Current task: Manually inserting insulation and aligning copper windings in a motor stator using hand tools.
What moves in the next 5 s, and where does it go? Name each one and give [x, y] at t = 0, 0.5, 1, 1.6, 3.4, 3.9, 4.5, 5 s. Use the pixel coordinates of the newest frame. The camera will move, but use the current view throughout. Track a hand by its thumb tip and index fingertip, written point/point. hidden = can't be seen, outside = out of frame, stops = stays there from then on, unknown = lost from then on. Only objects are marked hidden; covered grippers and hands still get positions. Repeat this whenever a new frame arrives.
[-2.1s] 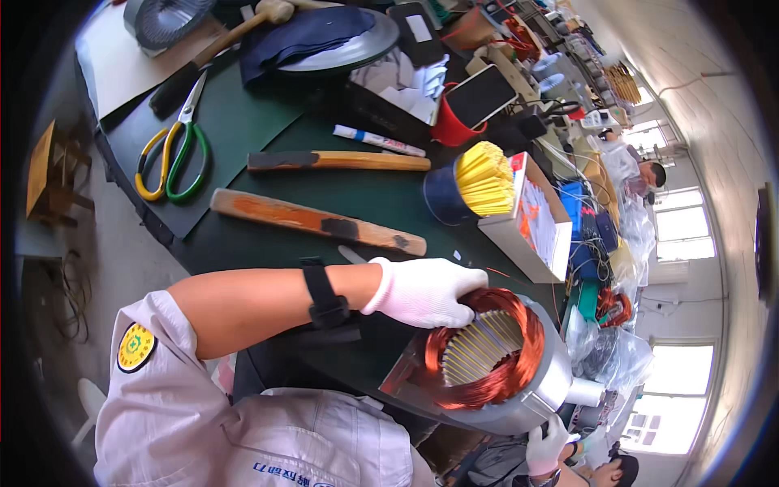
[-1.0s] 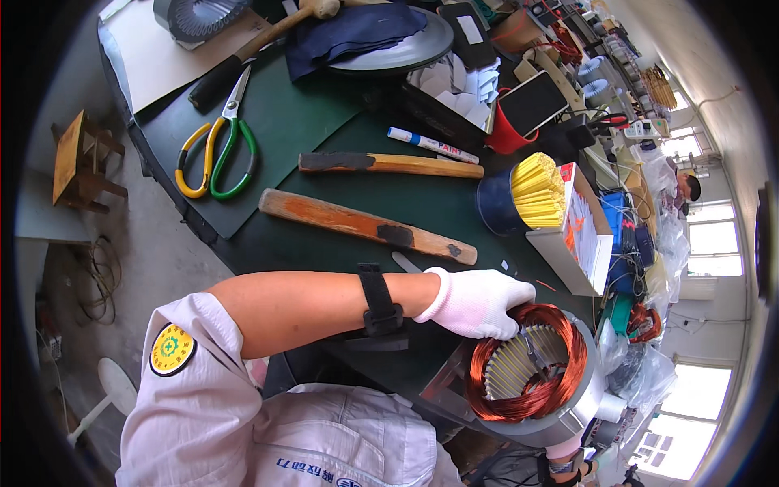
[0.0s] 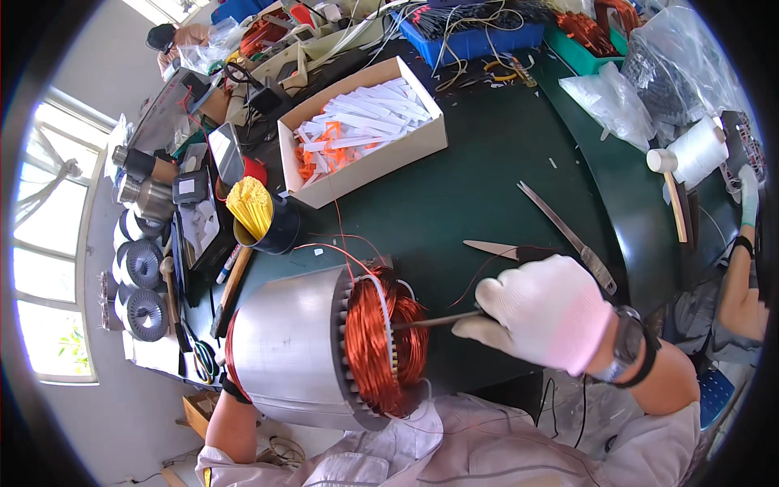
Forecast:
black-handled T-head pressing tool: [444, 320] [456, 315] [470, 316] [484, 337] [421, 283] hidden hidden [466, 368]
left hand: [284, 314]/[299, 295] [288, 309]/[304, 290] [274, 327]/[293, 307] [262, 323]/[283, 308] [329, 306]/[342, 273] [319, 302]/[325, 275] [270, 212]/[266, 215] [270, 211]/[266, 212]
right hand: [469, 325]/[506, 306] [484, 320]/[523, 304] [496, 315]/[534, 297] [511, 348]/[560, 338] [557, 286]/[539, 251] [496, 312]/[489, 291] [556, 348]/[562, 335] [538, 356]/[544, 339]

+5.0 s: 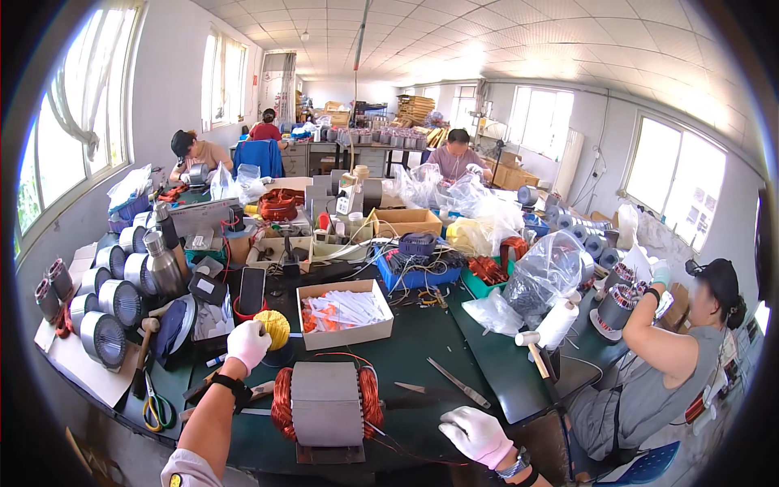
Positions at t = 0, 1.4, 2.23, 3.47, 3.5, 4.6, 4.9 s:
black-handled T-head pressing tool: [408, 402] [408, 402] [408, 402] [408, 402] [408, 402] [408, 402] [374, 393]
left hand: [268, 337]/[262, 336] [274, 336]/[267, 334] [285, 336]/[277, 336] [292, 344]/[285, 341] [292, 343]/[286, 340] [257, 412]/[259, 404] [268, 405]/[267, 404]

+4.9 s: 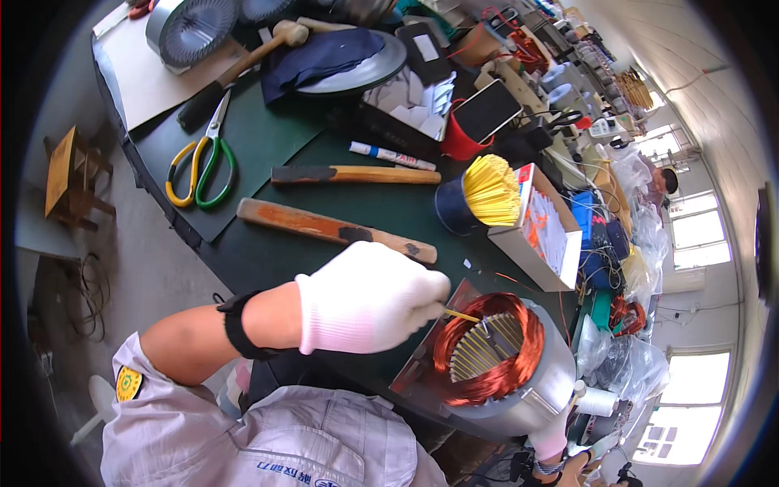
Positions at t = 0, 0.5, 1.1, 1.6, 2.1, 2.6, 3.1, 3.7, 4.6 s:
black-handled T-head pressing tool: [492, 335] [510, 351] [518, 361] [525, 371] [529, 377] [508, 369] [505, 367] [549, 370] hidden
flat gray metal strip: [380, 271] [380, 271] hidden hidden hidden hidden hidden [398, 289] [467, 311]
yellow insulation wedge strip: [461, 315] [487, 322] [474, 316] hidden hidden hidden hidden hidden hidden
left hand: [432, 310]/[428, 303] [443, 322]/[446, 307] [450, 301]/[440, 293] [456, 298]/[444, 285] [454, 296]/[440, 289] [423, 275]/[413, 263] [409, 277]/[403, 262] [379, 286]/[375, 282] [455, 304]/[442, 297]
right hand: [528, 400]/[533, 385] [536, 402]/[541, 386] [519, 386]/[522, 386] [519, 390]/[527, 398] [528, 393]/[535, 399] [523, 391]/[525, 391] [527, 394]/[526, 393] [560, 391]/[561, 384] [576, 371]/[574, 360]

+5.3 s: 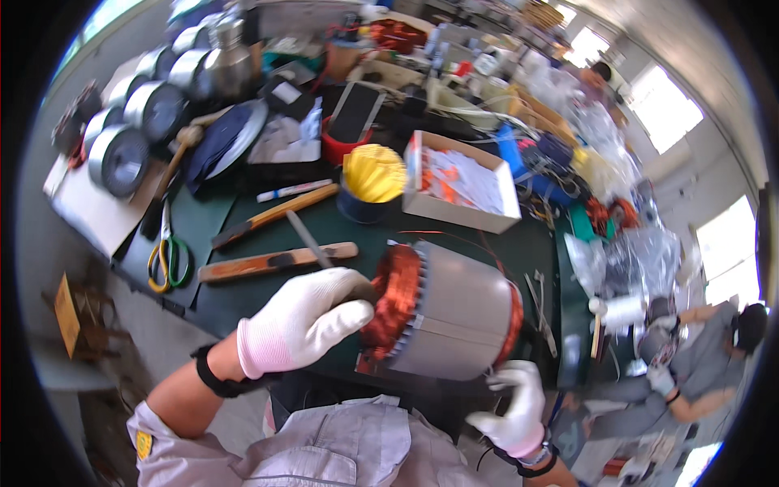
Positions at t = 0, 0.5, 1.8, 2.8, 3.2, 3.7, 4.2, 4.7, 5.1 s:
steel motor stator with copper windings: [444, 312] [419, 299] [383, 289] [417, 282] [470, 286] [459, 281] stops
metal stator cradle stand: [375, 366] [375, 366] [375, 366] [395, 350] [450, 351] [421, 348] stops
white rubber mallet: [596, 332] [596, 332] [596, 332] [596, 332] [589, 331] [587, 344] [639, 456] [446, 348] [495, 354]
wide wooden stick with dark patches: [279, 261] [279, 261] [279, 261] [279, 261] [279, 261] [270, 300] [311, 363] [307, 354] [312, 334]
left hand: [374, 308]/[367, 298] [330, 271]/[325, 249] [297, 278]/[296, 254] [334, 357]/[320, 344] [405, 367]/[380, 358] [255, 311]/[251, 293] [316, 370]/[291, 351] [316, 359]/[289, 338] [315, 342]/[286, 325]
right hand: [465, 411]/[501, 370] [482, 399]/[493, 366] [479, 334]/[469, 337] [562, 335]/[564, 332] [582, 359]/[586, 360] [543, 379]/[540, 383] [546, 430]/[547, 421] [466, 410]/[475, 406] [474, 413]/[482, 405]

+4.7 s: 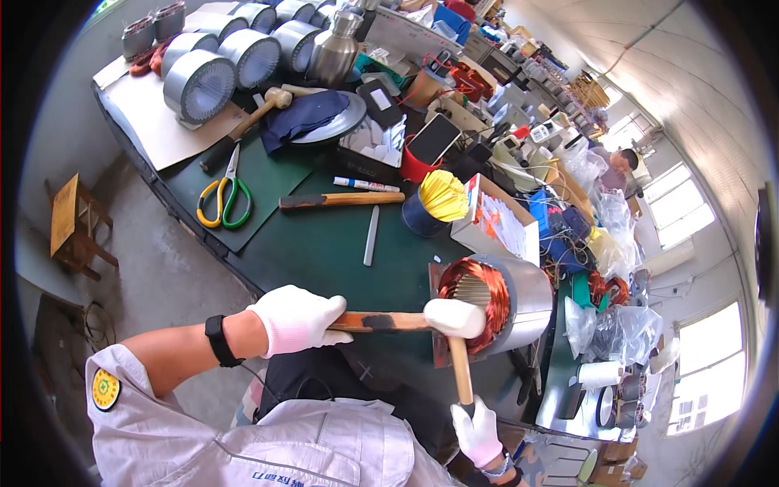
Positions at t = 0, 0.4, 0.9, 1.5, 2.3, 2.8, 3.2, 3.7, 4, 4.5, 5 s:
white rubber mallet: [459, 359] [501, 372] [437, 362] [521, 389] [544, 427] [544, 401] [541, 401] [536, 384] [587, 354] [625, 407] [524, 377]
wide wooden stick with dark patches: [371, 321] [378, 306] [378, 298] [478, 365] [531, 399] [536, 381] [522, 372] [543, 365] [538, 376] [530, 375] [495, 367]
left hand: [348, 338]/[325, 313] [350, 323]/[326, 300] [341, 310]/[322, 290] [462, 412]/[466, 389] [406, 365]/[427, 358] [476, 383]/[484, 369] [479, 362]/[481, 347] [503, 404]/[514, 394] [497, 414]/[497, 411] [496, 419]/[495, 416] [472, 402]/[471, 400]
right hand: [468, 415]/[474, 415] [476, 419]/[481, 415] [460, 412]/[467, 410] [460, 424]/[461, 401] [494, 447]/[500, 435] [503, 427]/[512, 416] [497, 424]/[503, 411] [499, 421]/[506, 407] [568, 413]/[573, 397] [559, 400]/[562, 395] [533, 398]/[541, 398]

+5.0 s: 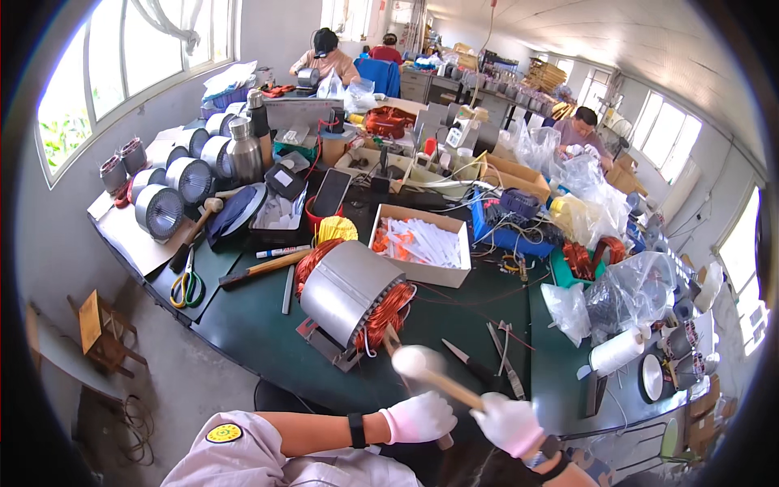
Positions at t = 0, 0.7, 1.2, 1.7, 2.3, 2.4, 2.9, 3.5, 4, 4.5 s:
steel motor stator with copper windings: [353, 292] [353, 292] [353, 292] [353, 292] [353, 292] [353, 292] [353, 292] [353, 292] [350, 292] [370, 304]
metal stator cradle stand: [329, 346] [329, 346] [329, 346] [329, 346] [329, 346] [329, 346] [329, 346] [329, 346] [339, 352] [365, 361]
black-handled T-head pressing tool: [503, 363] [503, 363] [503, 363] [503, 363] [503, 363] [503, 363] [503, 363] [503, 363] [520, 348] [511, 366]
white rubber mallet: [448, 385] [531, 324] [465, 374] [652, 337] [437, 386] [488, 365] [480, 362] [539, 347] stops
wide wooden stick with dark patches: [411, 380] [415, 365] [428, 404] [396, 391] [412, 390] [409, 381] [417, 422] [216, 292] [249, 281] [249, 281]
black-handled knife: [469, 359] [469, 359] [469, 359] [469, 359] [469, 359] [469, 359] [469, 359] [469, 359] [517, 335] [510, 356]
long steel tweezers: [506, 360] [506, 360] [506, 360] [506, 360] [506, 360] [506, 360] [506, 360] [506, 360] [523, 338] [516, 342]
left hand: [440, 423]/[437, 421] [446, 414]/[445, 412] [445, 461]/[445, 459] [426, 450]/[426, 446] [439, 435]/[438, 432] [436, 427]/[435, 424] [430, 482]/[436, 473] [188, 290]/[199, 297] [328, 370]/[337, 342] [360, 384]/[357, 362]
right hand: [487, 407]/[500, 404] [533, 389]/[544, 379] [484, 410]/[499, 407] [550, 393]/[553, 391] [469, 413]/[485, 405] [495, 398]/[509, 391] [489, 407]/[503, 405] [480, 388]/[483, 376] [508, 371]/[508, 363] [477, 395]/[483, 400]

